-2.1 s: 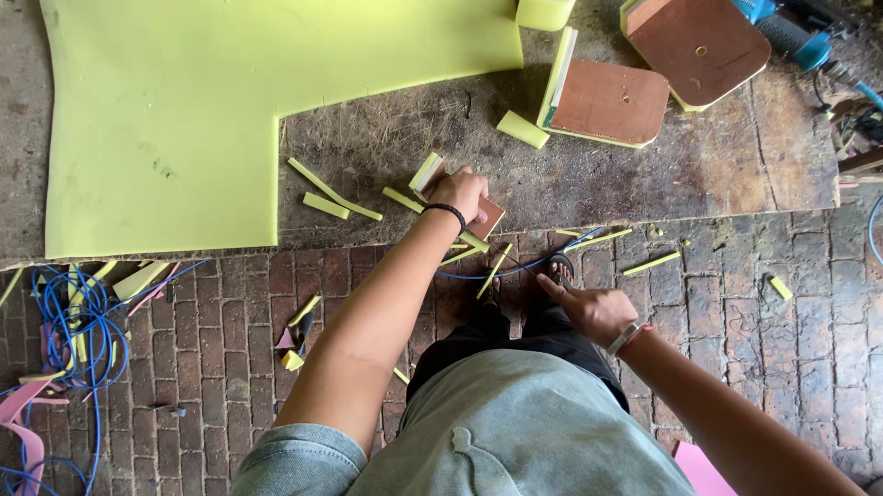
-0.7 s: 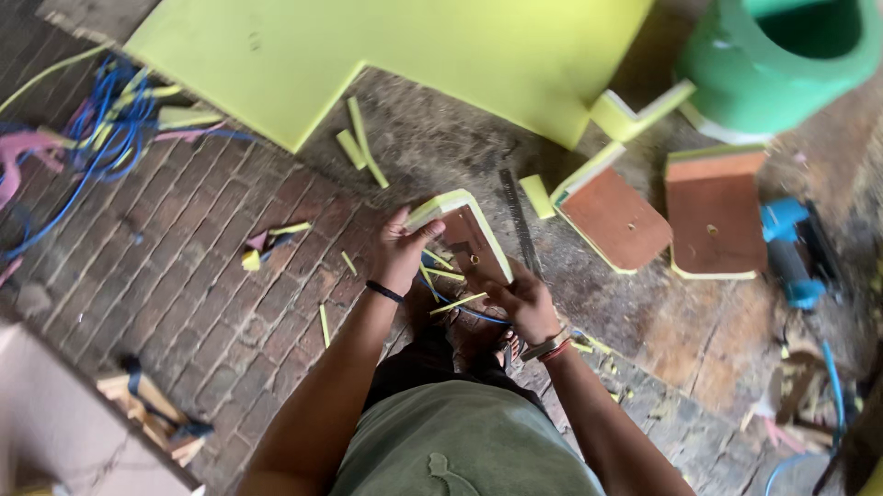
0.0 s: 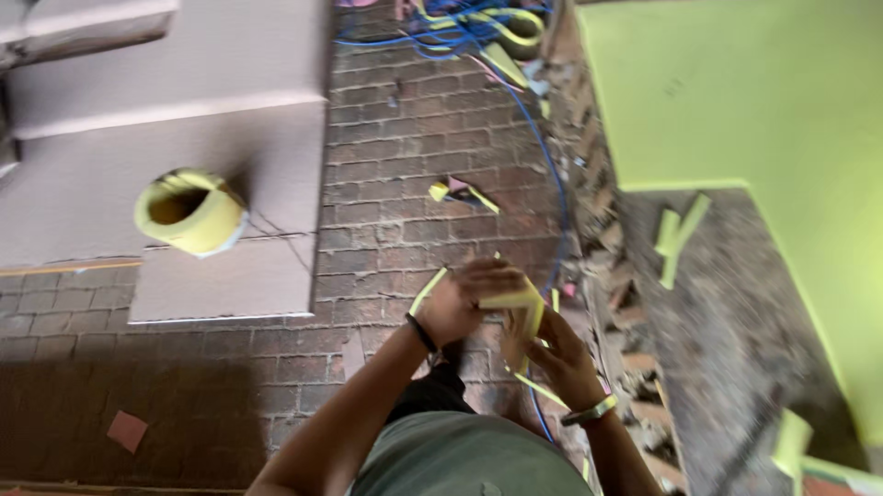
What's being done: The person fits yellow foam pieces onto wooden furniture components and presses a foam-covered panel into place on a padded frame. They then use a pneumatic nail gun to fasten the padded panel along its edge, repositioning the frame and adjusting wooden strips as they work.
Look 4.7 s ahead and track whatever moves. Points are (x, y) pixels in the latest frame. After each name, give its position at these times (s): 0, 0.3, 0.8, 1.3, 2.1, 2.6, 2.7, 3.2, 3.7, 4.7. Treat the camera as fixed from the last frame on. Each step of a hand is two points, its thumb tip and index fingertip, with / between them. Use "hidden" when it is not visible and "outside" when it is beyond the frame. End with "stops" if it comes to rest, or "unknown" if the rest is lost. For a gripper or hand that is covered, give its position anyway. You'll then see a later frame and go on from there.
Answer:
narrow L-shaped wooden piece with yellow foam: (520, 311) (446, 230) (378, 143) (337, 81) (324, 71) (311, 74) (309, 76) (305, 76) (304, 81) (299, 75)
left hand: (501, 302)/(524, 283) (429, 233)/(447, 209) (333, 148)/(343, 139) (310, 76)/(310, 80) (307, 75)/(289, 64) (318, 56)/(294, 58) (318, 57)/(293, 57) (317, 56)/(289, 58) stops
right hand: (526, 341)/(530, 302) (458, 252)/(466, 212) (408, 134)/(396, 157) (360, 67)/(368, 93) (331, 66)/(337, 77) (320, 65)/(318, 76) (319, 70)/(320, 80) (315, 72)/(315, 81) (318, 83)/(316, 87) (316, 61)/(309, 73)

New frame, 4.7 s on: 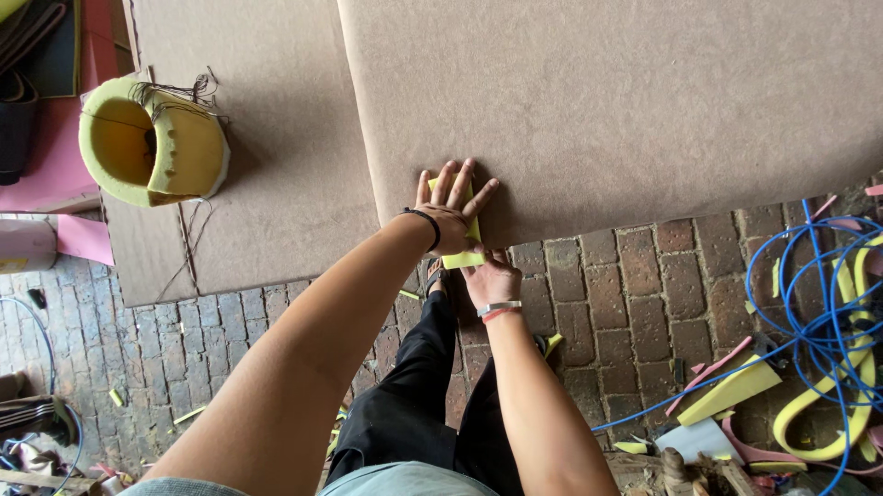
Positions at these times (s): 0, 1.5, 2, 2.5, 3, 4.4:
narrow L-shaped wooden piece with yellow foam: (457, 223) (456, 209) (471, 195) (496, 185) (490, 190) (476, 213)
left hand: (484, 253)/(497, 183) (466, 262)/(425, 258) (476, 227)/(457, 217) (499, 202)/(475, 213) (490, 210)/(478, 217) (467, 246)/(477, 213)
right hand: (487, 248)/(484, 224) (473, 256)/(455, 166) (478, 220)/(456, 140) (493, 188)/(471, 128) (483, 180)/(478, 129) (449, 193)/(465, 207)

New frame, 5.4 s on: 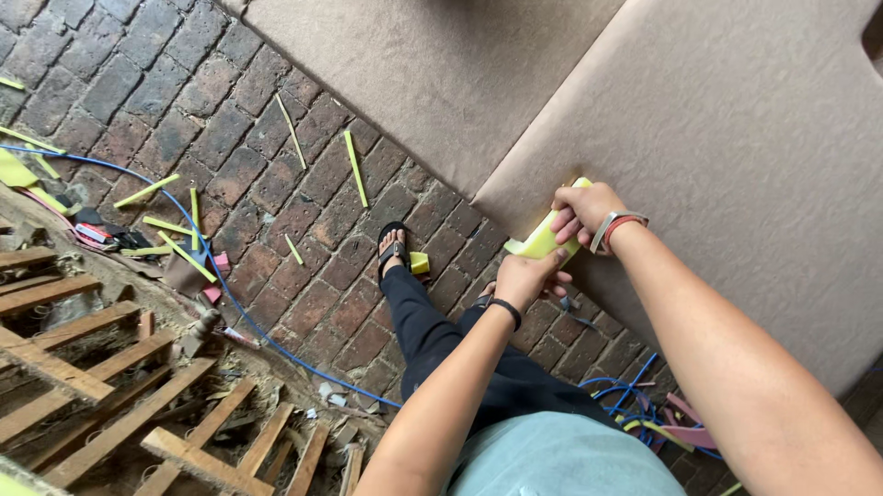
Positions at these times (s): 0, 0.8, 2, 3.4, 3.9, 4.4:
narrow L-shaped wooden piece with yellow foam: (550, 230) (554, 229) (567, 254) (717, 339) (645, 261) (628, 214)
left hand: (562, 251)/(564, 270) (574, 264)/(578, 271) (552, 292)/(575, 247) (688, 310)/(663, 294) (639, 236)/(625, 209) (569, 218)/(583, 186)
right hand: (552, 200)/(553, 219) (553, 200)/(554, 217) (603, 379)/(594, 373) (784, 376)/(736, 347) (665, 288)/(691, 258) (617, 235)/(747, 168)

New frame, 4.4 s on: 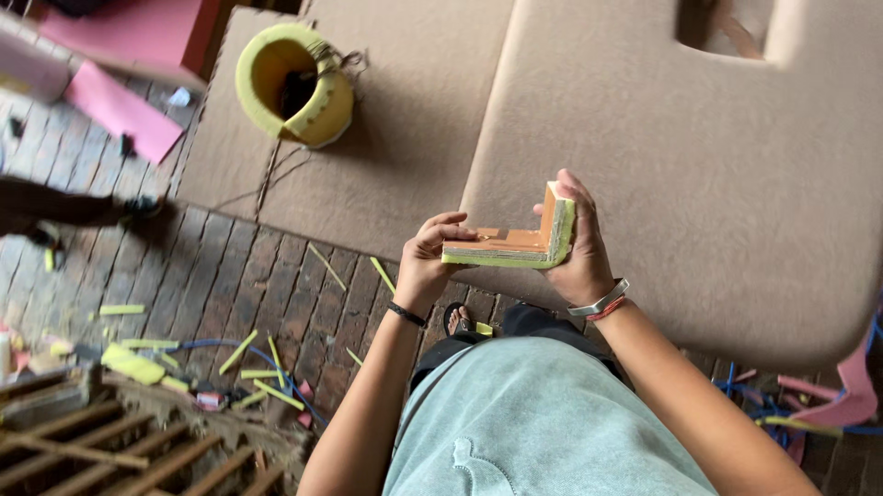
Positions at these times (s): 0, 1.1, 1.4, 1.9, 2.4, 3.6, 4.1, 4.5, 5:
narrow L-shaped wooden piece with yellow foam: (513, 242) (473, 220) (447, 234) (395, 223) (411, 230) (508, 267) (524, 262) stops
left hand: (477, 261)/(474, 236) (474, 236)/(444, 211) (480, 253)/(431, 232) (403, 258)/(368, 229) (399, 244)/(367, 235) (483, 292)/(472, 272) (514, 290)/(485, 278) (512, 296)/(501, 275) (514, 297)/(500, 280)
right hand: (522, 258)/(561, 184) (518, 217)/(499, 182) (490, 242)/(475, 220) (496, 253)/(490, 249) (510, 262)/(511, 256) (533, 254)/(534, 240) (524, 285)/(548, 231) (518, 300)/(535, 241) (521, 299)/(538, 242)

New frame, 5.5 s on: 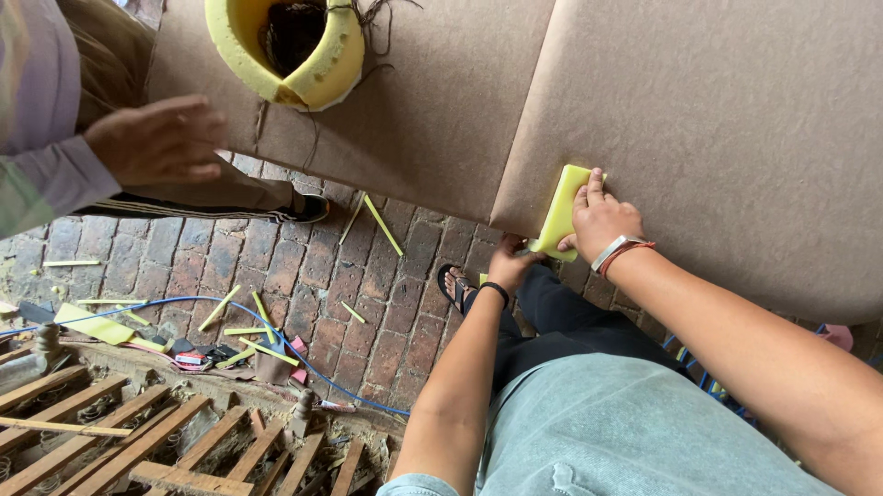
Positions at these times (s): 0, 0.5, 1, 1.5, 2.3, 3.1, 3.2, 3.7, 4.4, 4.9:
narrow L-shaped wooden piece with yellow foam: (563, 212) (565, 212) (566, 212) (562, 212) (565, 213) (562, 205) (563, 203) (509, 209) outside outside
left hand: (554, 246)/(540, 221) (546, 248)/(545, 210) (546, 250)/(542, 209) (539, 261)/(538, 254) (550, 250)/(572, 191) (558, 246)/(554, 197) (561, 252)/(551, 195) (518, 261)/(481, 199) outside outside
right hand: (559, 250)/(585, 184) (562, 251)/(590, 182) (561, 249)/(586, 182) (557, 249)/(582, 182) (561, 243)/(570, 204) (561, 241)/(570, 184) (557, 228)/(568, 179) (517, 176)/(510, 168) (243, 436)/(240, 428) (36, 457)/(58, 474)

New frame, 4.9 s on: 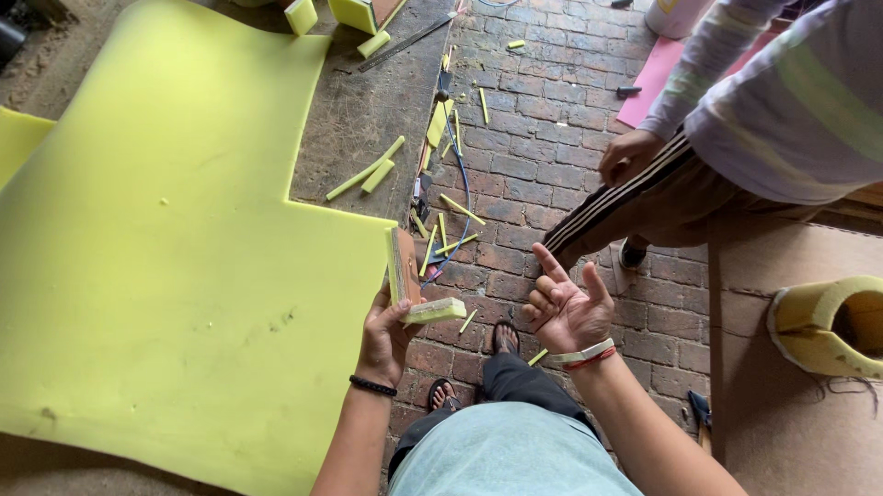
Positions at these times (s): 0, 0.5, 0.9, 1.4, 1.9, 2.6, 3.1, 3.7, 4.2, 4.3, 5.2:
narrow L-shaped wooden piece with yellow foam: (413, 285) (408, 196) (404, 143) (352, 127) (295, 159) (345, 63) (348, 98) (323, 102) (317, 101) (315, 113) (338, 145)
left hand: (407, 302)/(403, 273) (391, 209)/(399, 200) (392, 153)/(402, 156) (338, 134)/(341, 136) (304, 158)/(282, 173) (341, 52)/(327, 73) (340, 104)/(306, 106) (314, 111)/(282, 88) (304, 113)/(268, 85) (305, 126)/(268, 109) (335, 163)/(324, 169)
right hand: (592, 263)/(533, 248) (559, 138)/(507, 136) (583, 18)/(518, 18) (433, 100)/(420, 121) (346, 141)/(334, 145) (376, 47)/(365, 60) (373, 86)/(368, 99) (374, 70)/(369, 83) (370, 83)/(366, 97) (370, 79)/(365, 93) (353, 30)/(351, 11)

